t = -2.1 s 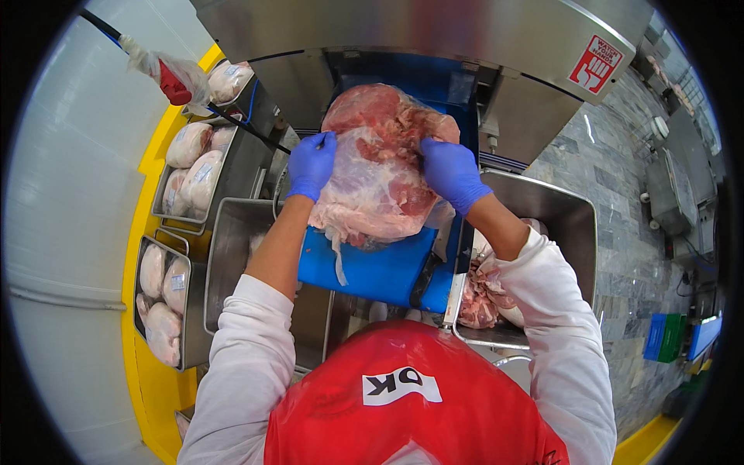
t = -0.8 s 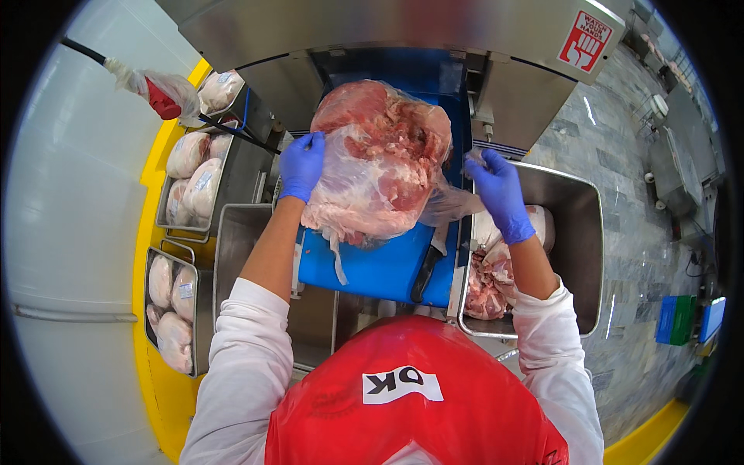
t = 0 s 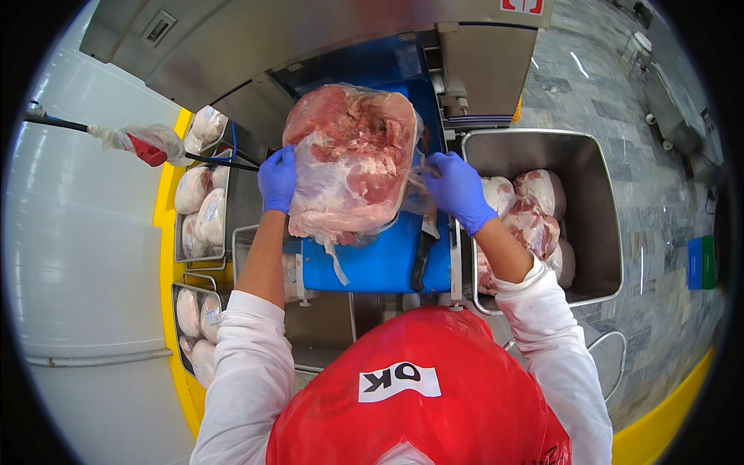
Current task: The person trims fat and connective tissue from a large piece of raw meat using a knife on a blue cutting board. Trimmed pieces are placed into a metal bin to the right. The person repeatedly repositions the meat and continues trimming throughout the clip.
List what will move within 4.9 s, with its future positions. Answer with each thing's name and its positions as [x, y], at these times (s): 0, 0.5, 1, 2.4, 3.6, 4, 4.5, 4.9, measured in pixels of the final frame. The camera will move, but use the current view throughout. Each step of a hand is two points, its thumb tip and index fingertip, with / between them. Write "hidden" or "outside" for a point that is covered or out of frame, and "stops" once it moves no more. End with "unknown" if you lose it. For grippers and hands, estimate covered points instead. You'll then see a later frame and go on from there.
large piece of raw meat: [350, 164] [347, 164] [344, 164] [342, 162] [341, 163] [344, 164] [341, 165] [335, 161]
black-handled knife: [427, 235] [427, 235] [427, 235] [427, 235] [456, 235] [456, 215] [432, 235] [410, 236]
right hand: [425, 176]/[430, 167] [413, 170]/[415, 168] [405, 174]/[410, 166] [407, 269]/[411, 261] [485, 278]/[481, 258] [483, 236]/[480, 237] [441, 271]/[441, 274] [402, 270]/[415, 261]

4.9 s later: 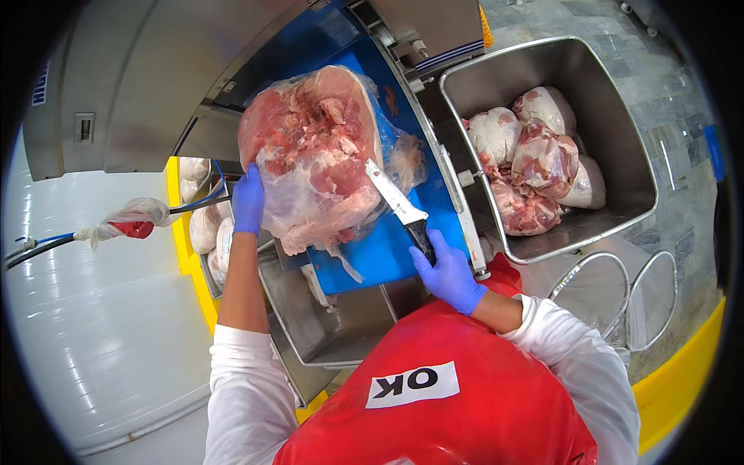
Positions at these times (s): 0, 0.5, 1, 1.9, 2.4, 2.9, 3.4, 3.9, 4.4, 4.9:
large piece of raw meat: [312, 157] [312, 155] [314, 157] [318, 156] [326, 152] [327, 154] [318, 156] [317, 153] [308, 159] [311, 155]
black-handled knife: [407, 213] [430, 183] [401, 218] [410, 194] [335, 161] [416, 199] [393, 210] [385, 214] [467, 192] [458, 221]
left hand: [250, 163]/[257, 177] [251, 158]/[260, 170] [251, 163]/[257, 174] [255, 161]/[258, 169] [265, 158]/[269, 163] [260, 159]/[264, 169] [251, 160]/[261, 171] [257, 157]/[257, 168] [367, 170]/[325, 123] [344, 154]/[321, 129]
right hand: [411, 252]/[423, 237] [457, 220]/[461, 197] [402, 254]/[413, 237] [425, 231]/[438, 213] [341, 164]/[358, 175] [430, 240]/[436, 216] [391, 250]/[400, 237] [379, 247]/[389, 236] [477, 229]/[465, 230] [469, 267]/[469, 253]

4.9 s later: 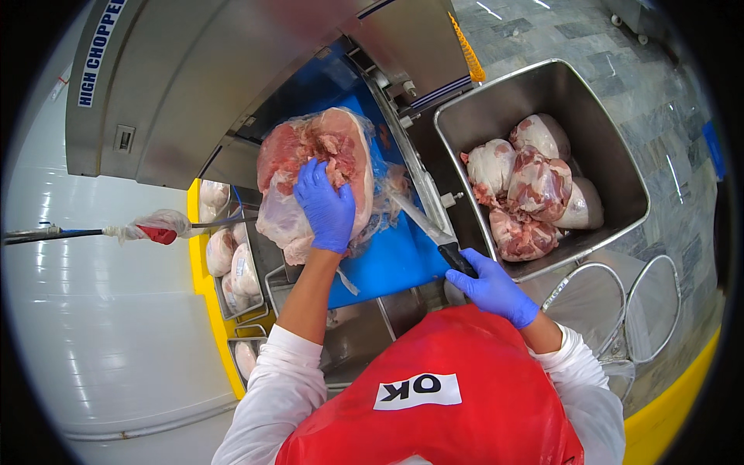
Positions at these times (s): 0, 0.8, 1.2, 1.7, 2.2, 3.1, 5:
black-handled knife: [435, 234] [389, 205] [372, 226] [387, 210] [385, 223] [365, 233] [537, 225]
left hand: [343, 181]/[323, 160] [321, 197]/[303, 175] [319, 196]/[298, 176] [323, 197]/[303, 172] [317, 197]/[300, 174] stops
right hand: [448, 275]/[450, 264] [411, 233]/[414, 224] [378, 262]/[386, 250] [407, 241]/[418, 234] [396, 255]/[404, 245] [368, 267]/[380, 257] [527, 269]/[539, 273]

